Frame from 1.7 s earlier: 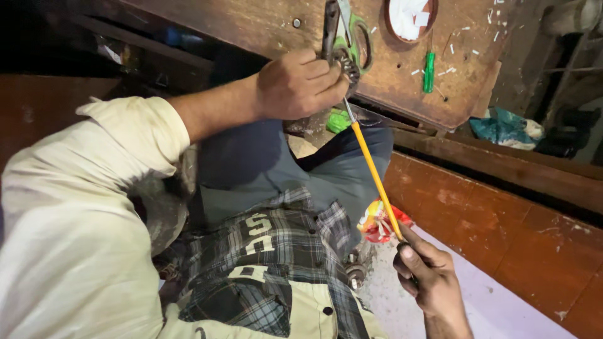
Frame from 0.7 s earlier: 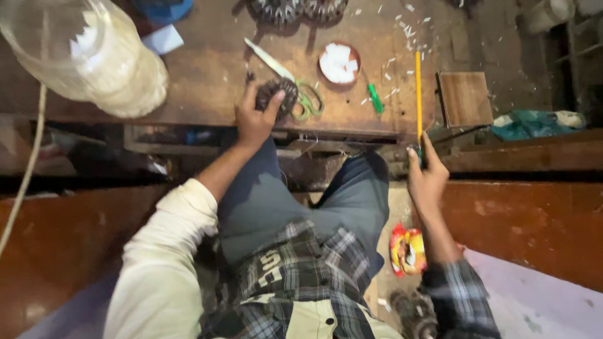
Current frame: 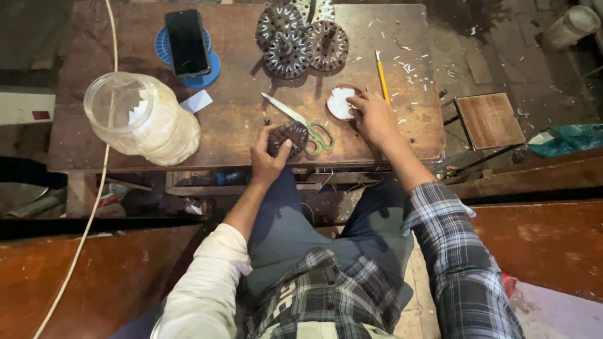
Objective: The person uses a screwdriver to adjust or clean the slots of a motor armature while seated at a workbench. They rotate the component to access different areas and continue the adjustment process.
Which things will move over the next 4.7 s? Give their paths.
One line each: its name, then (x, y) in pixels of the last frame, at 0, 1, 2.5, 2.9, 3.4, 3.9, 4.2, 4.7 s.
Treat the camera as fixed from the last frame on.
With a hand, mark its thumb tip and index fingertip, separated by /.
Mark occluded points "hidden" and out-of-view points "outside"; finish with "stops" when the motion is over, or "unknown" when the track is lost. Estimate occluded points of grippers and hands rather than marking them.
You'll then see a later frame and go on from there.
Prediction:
left hand: (290, 138)/(282, 124) (283, 135)/(282, 125) (288, 129)/(288, 121) stops
right hand: (347, 108)/(342, 93) (329, 130)/(328, 121) (304, 140)/(306, 138) (301, 131)/(306, 133) (297, 130)/(302, 133) (299, 134)/(301, 128) stops

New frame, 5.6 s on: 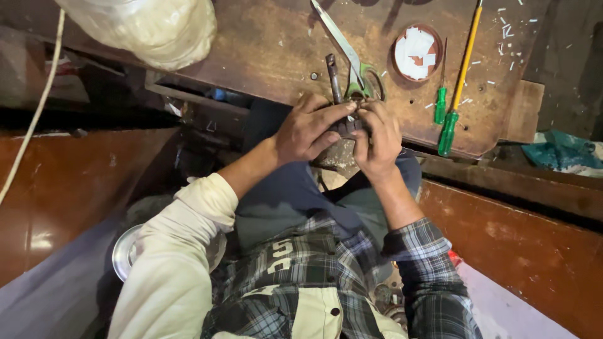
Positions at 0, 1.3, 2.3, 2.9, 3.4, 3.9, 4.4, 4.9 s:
dark slotted motor armature with shaft: (349, 122) (344, 85) (343, 77) (333, 74) (336, 75) (340, 71) stops
small white insulation paper piece: (351, 119) (346, 80) (351, 66) (335, 65) (338, 66) (343, 63) (346, 63) hidden
small white insulation paper piece: hidden hidden hidden hidden (416, 37) (361, 75) (346, 85) (346, 66)
left hand: (339, 136)/(349, 104) (330, 74)/(342, 64) (341, 69)/(341, 54) (334, 74)/(325, 44) (332, 76)/(330, 51) (337, 73)/(335, 45) (343, 75)/(337, 46) (331, 71)/(339, 43)
right hand: (356, 124)/(363, 111) (346, 93)/(362, 62) (346, 95)/(362, 62) (411, 37)/(420, 27) (414, 32)/(421, 22) (369, 81)/(370, 74) (350, 93)/(354, 91) (345, 71)/(351, 74)

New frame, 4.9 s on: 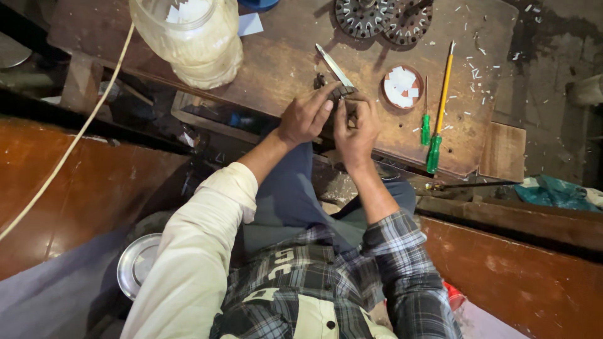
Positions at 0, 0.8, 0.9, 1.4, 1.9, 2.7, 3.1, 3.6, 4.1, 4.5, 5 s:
dark slotted motor armature with shaft: (339, 102) (342, 102) (341, 101) (345, 104) (353, 135) (351, 133) (350, 106) (343, 101) (337, 99) (339, 96) (338, 90)
small white insulation paper piece: (342, 99) (342, 99) (341, 98) (343, 102) (354, 132) (352, 130) hidden hidden hidden hidden hidden
small white insulation paper piece: hidden hidden hidden hidden hidden hidden hidden hidden hidden (409, 80) (346, 95)
left hand: (329, 102)/(336, 80) (329, 100)/(336, 79) (329, 100)/(336, 79) (334, 109)/(343, 85) (344, 150)/(349, 114) (343, 146)/(350, 113) (341, 119)/(348, 92) (339, 98)/(337, 75) (337, 92)/(334, 77) (342, 87)/(335, 76) (346, 89)/(342, 69)
right hand: (341, 103)/(346, 105) (343, 106)/(348, 99) (342, 105)/(346, 97) (348, 108)/(363, 93) (356, 141)/(367, 124) (355, 140)/(365, 125) (350, 117)/(363, 99) (395, 84)/(398, 71) (392, 78)/(399, 63) (407, 75)/(410, 69) (348, 105)/(353, 98)

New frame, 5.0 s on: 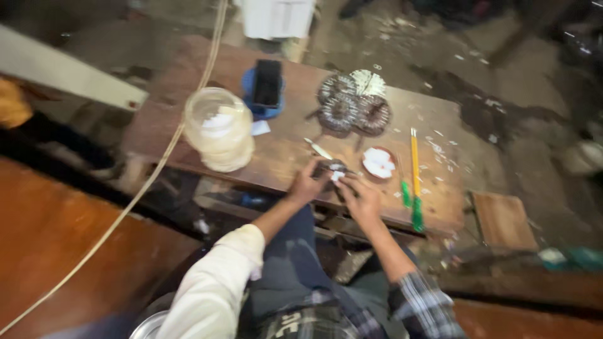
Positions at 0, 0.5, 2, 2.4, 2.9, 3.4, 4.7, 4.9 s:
small white insulation paper piece: (336, 176) hidden hidden hidden (324, 177) (324, 182) (332, 171) (336, 170)
left hand: (336, 171)/(331, 157) (337, 174)/(329, 156) (315, 176)/(324, 160) (316, 176)/(325, 160) (316, 176)/(324, 157) (319, 180)/(324, 156) (327, 169)/(322, 157) (328, 174)/(326, 161)
right hand: (339, 183)/(343, 178) (336, 185)/(339, 182) (322, 181)/(326, 178) (324, 188)/(326, 175) (328, 184)/(329, 174) (330, 185)/(336, 161) (378, 169)/(376, 158) (373, 170)/(369, 158)

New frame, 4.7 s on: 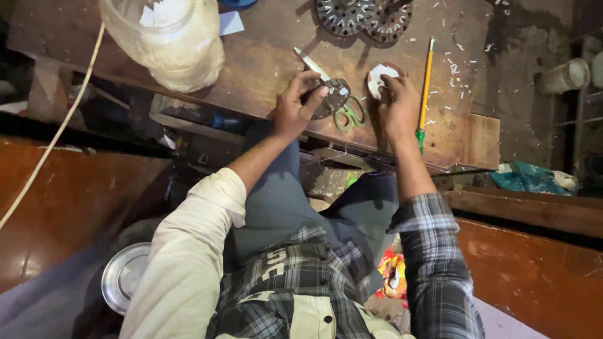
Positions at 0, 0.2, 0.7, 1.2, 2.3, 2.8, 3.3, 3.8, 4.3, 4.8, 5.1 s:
dark slotted motor armature with shaft: (329, 97) (333, 94) (326, 97) (322, 98) (321, 100) (323, 96) (321, 92) (321, 90) (320, 92) (321, 96) (314, 96)
small white insulation paper piece: hidden hidden (393, 82) (393, 86) (326, 112) (332, 104) (331, 96) (376, 100) (385, 103) hidden hidden
left hand: (326, 88)/(320, 70) (327, 94)/(325, 76) (322, 86)/(320, 72) (320, 94)/(319, 73) (331, 99)/(320, 77) (326, 88)/(323, 71) (319, 85)/(319, 70) (325, 84)/(318, 67) (327, 81)/(318, 68) (331, 77)/(322, 68) (323, 81)/(313, 73)
right hand: (382, 88)/(383, 73) (375, 88)/(374, 73) (389, 74)/(391, 70) (390, 80)/(392, 70) (325, 121)/(329, 115) (331, 110)/(337, 108) (330, 98)/(336, 95) (372, 99)/(378, 98) (378, 96)/(386, 94) (386, 99)/(395, 94) (382, 105)/(392, 100)

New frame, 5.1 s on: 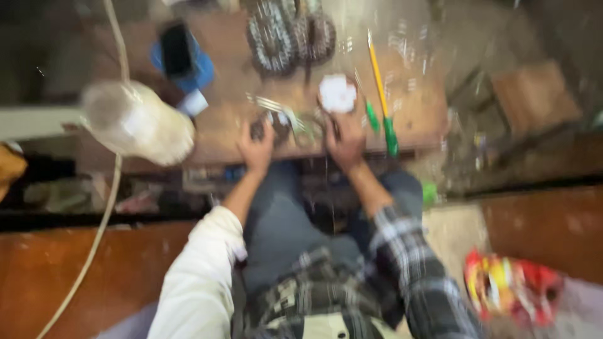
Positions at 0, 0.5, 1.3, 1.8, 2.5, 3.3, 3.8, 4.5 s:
dark slotted motor armature with shaft: (270, 127) (274, 131) (273, 123) (269, 123) (264, 120) (251, 80) (259, 100) (250, 98)
left hand: (270, 112)/(262, 109) (271, 124)/(263, 120) (273, 113)/(261, 103) (272, 117)/(259, 105) (271, 122)/(245, 100) (255, 66)/(237, 56) (273, 54)/(200, 68) (263, 61)/(198, 91)
right hand: (322, 110)/(326, 101) (324, 124)/(326, 119) (315, 108)/(318, 102) (311, 107)/(312, 99) (326, 91)/(333, 71) (339, 90)/(355, 60) outside (549, 56)/(546, 50)

